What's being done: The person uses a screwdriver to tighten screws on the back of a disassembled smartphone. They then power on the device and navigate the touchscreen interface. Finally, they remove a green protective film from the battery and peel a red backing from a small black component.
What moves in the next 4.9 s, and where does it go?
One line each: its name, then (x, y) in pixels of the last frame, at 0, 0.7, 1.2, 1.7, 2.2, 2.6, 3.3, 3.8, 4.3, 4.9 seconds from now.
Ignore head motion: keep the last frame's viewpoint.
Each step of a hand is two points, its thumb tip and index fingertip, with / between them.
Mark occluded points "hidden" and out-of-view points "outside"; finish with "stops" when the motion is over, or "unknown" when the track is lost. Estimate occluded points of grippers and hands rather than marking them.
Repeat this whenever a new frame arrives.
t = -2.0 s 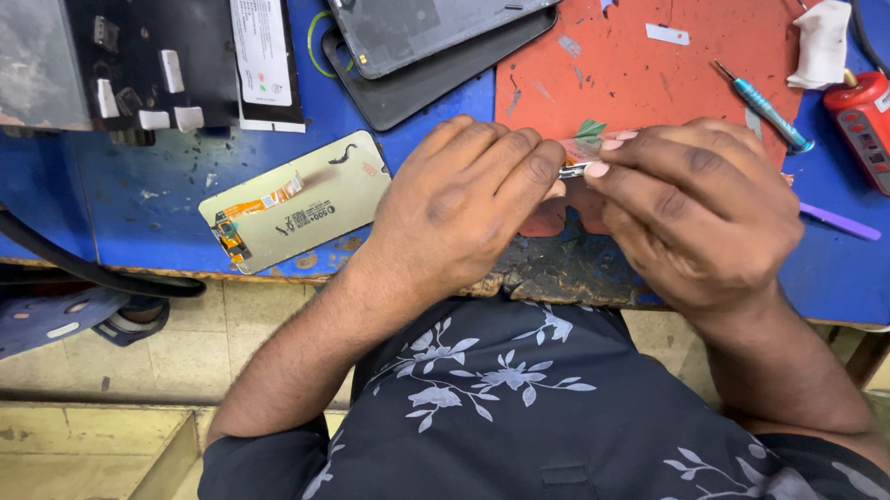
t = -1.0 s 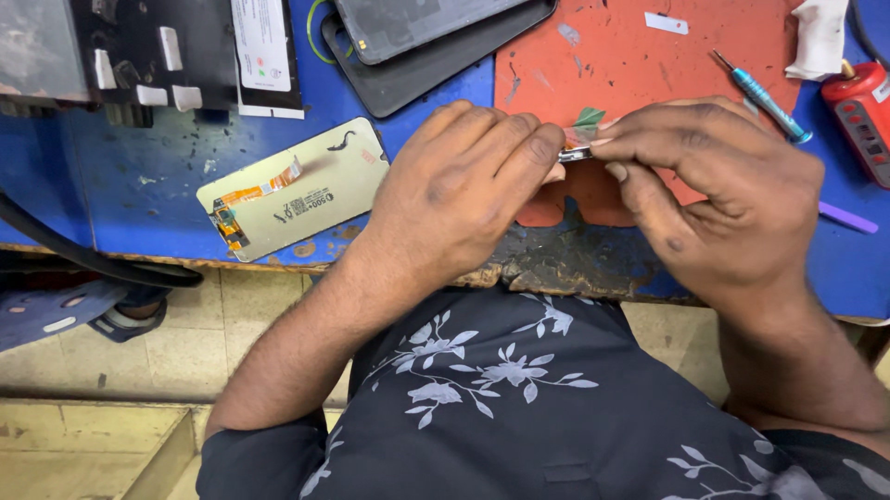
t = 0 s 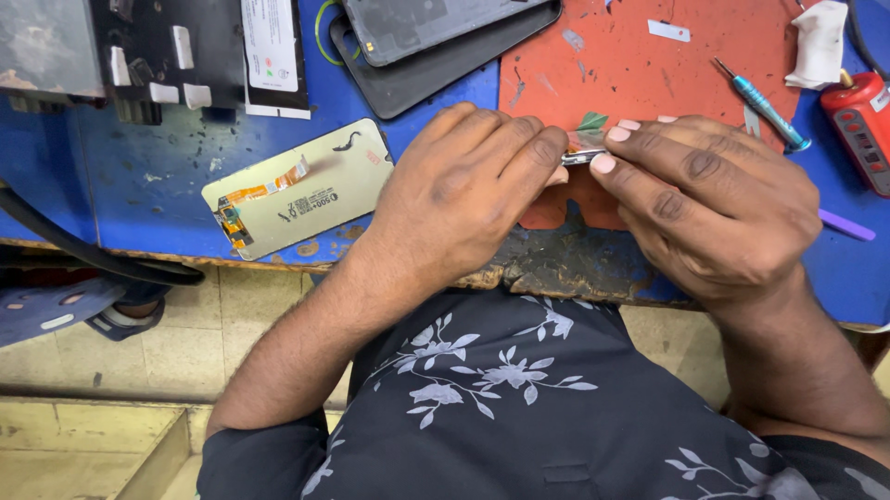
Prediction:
opened smartphone with white battery: (585, 150) (586, 151) (588, 151) (608, 143) (642, 140) (636, 134) (581, 149) (555, 217) stops
thin metal blade: hidden hidden hidden hidden hidden hidden (734, 106) (735, 37) (766, 62) hidden
left hand: (551, 184)/(555, 138) (555, 183)/(557, 139) (553, 184)/(557, 138) (558, 180)/(558, 134) (552, 166)/(590, 132) (556, 152)/(586, 123) (518, 210)/(540, 150) (271, 223)/(262, 193) outside outside
right hand: (600, 160)/(608, 156) (609, 161)/(607, 155) (636, 156)/(628, 152) (669, 153)/(698, 150) (764, 225)/(794, 217) (783, 211)/(791, 201) (749, 136)/(753, 133) (743, 114)/(735, 91) (760, 147)/(754, 136) (743, 159)/(738, 147)

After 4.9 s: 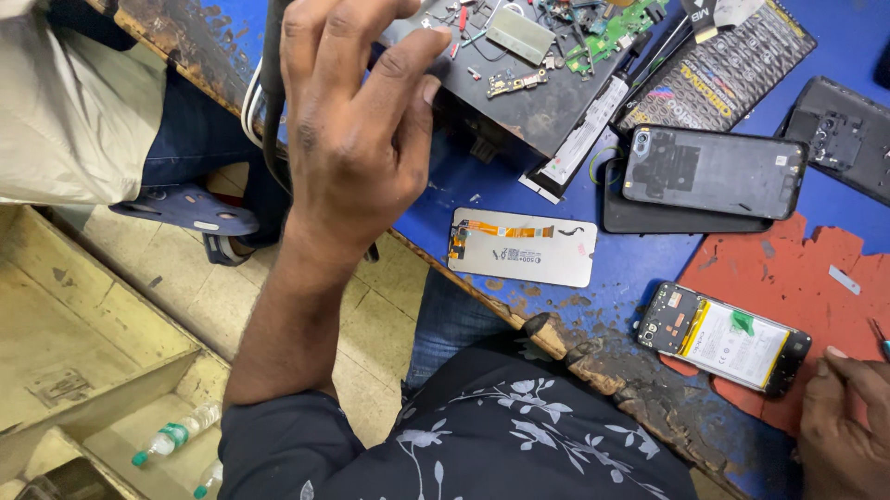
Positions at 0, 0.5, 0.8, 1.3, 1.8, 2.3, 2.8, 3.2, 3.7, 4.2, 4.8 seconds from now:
thin metal blade: hidden hidden hidden hidden hidden (678, 404) (651, 352) (629, 331) (622, 322) (616, 318) (611, 310)
left hand: (423, 79)/(441, 32) (440, 13)/outside (438, 23)/outside (422, 17)/(457, 9) outside (586, 342)/(616, 323) (572, 318)/(597, 297) (572, 327)/(597, 308) (576, 325)/(600, 306) (575, 321)/(599, 303) (576, 326)/(598, 313)
right hand: (828, 390)/(828, 378) (829, 384)/(832, 373) (827, 380)/(831, 374) (830, 376)/(833, 370) (837, 383)/(835, 373) (700, 408)/(704, 401) (671, 354)/(671, 348) (645, 347)/(652, 336) (626, 333)/(640, 330) (622, 333)/(636, 324) (617, 325)/(632, 317)

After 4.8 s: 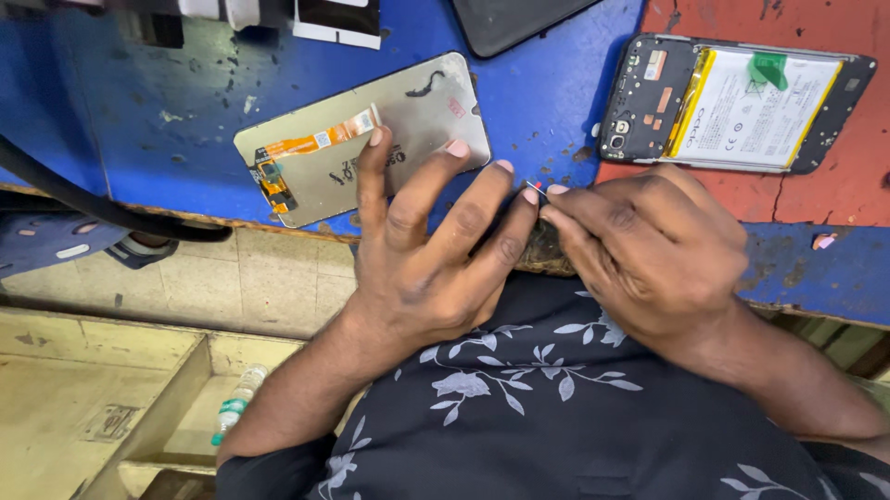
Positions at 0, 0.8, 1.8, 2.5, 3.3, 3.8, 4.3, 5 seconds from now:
thin metal blade: (538, 190) (540, 193) (551, 255) (576, 257) (554, 204) (548, 200) (543, 198) (550, 201)
tiny red-backed adhesive strip: (538, 185) (540, 187) hidden hidden (532, 202) stops
left hand: (502, 231)/(524, 200) (510, 226)/(517, 203) (521, 216)/(523, 193) (133, 81)/(85, 24) (505, 262)/(522, 227) (506, 252)/(528, 210) (510, 254)/(527, 212) (511, 261)/(531, 214)
right hand: (556, 205)/(569, 193) (563, 226)/(562, 205) (580, 255)/(590, 242) (591, 258)/(598, 237) (596, 221)/(586, 196) (589, 219)/(579, 195) (587, 215)/(578, 196) (581, 221)/(580, 197)

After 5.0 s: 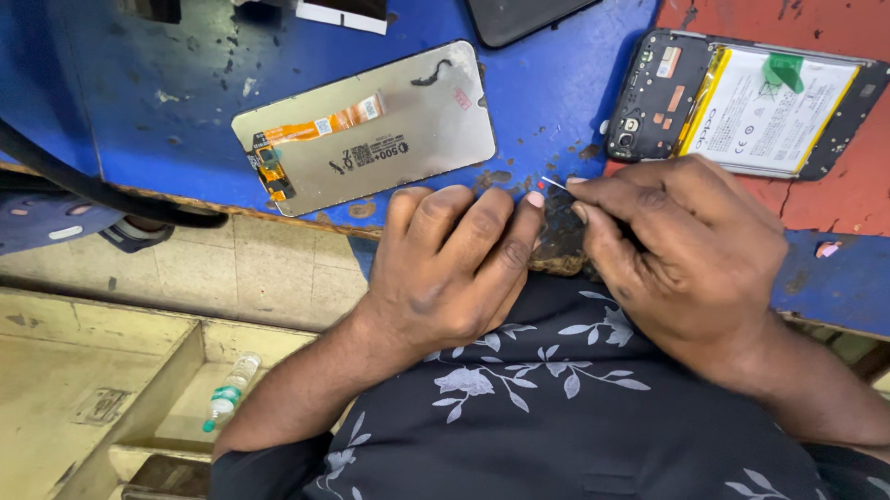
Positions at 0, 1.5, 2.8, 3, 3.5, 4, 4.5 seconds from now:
right hand: (585, 204)/(585, 179) (575, 213)/(576, 186) (567, 223)/(561, 190) (574, 216)/(579, 187) (575, 211)/(578, 189) (579, 210)/(584, 186) (583, 209)/(591, 186)

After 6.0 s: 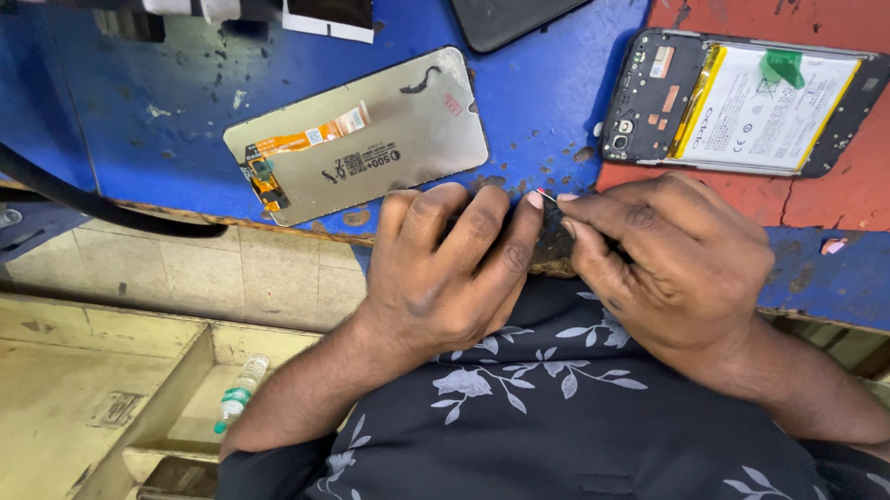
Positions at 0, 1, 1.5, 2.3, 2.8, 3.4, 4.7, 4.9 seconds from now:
thin metal blade: (549, 197) (549, 185) (545, 189) (543, 191) (540, 192) (548, 198) (596, 203) (619, 204)
left hand: (513, 248)/(533, 194) (511, 242)/(534, 192) (513, 247)/(534, 197) (514, 247)/(532, 193) (514, 253)/(531, 193) (513, 254)/(529, 194) (502, 226)/(526, 184) (522, 225)/(535, 195)
right hand: (577, 218)/(579, 193) (569, 205)/(575, 180) (574, 211)/(574, 187) (579, 219)/(571, 189) (571, 228)/(561, 188) (568, 247)/(557, 197) (619, 223)/(627, 207) (649, 222)/(654, 207)

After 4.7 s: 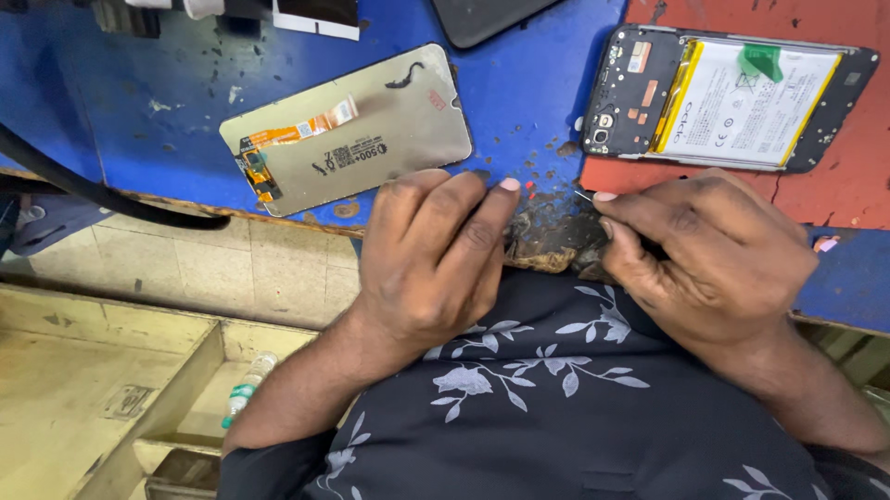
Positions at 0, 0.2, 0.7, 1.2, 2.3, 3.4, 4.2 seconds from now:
phone display panel with orange flex cable: (346, 131) (346, 131) (365, 126) (373, 127) stops
thin metal blade: (585, 196) (608, 198) (719, 183) (792, 176) hidden hidden (812, 180)
left hand: (492, 219)/(512, 176) (512, 218)/(521, 187) (530, 211)/(529, 190) (561, 180)/(583, 163) (511, 119)/(554, 70) (528, 156)/(543, 138) (546, 207)/(542, 177)
right hand: (609, 216)/(615, 199) (639, 215)/(642, 199) (753, 196)/(760, 188) (818, 189)/(831, 191) outside outside/(877, 20) (851, 190)/(875, 185)

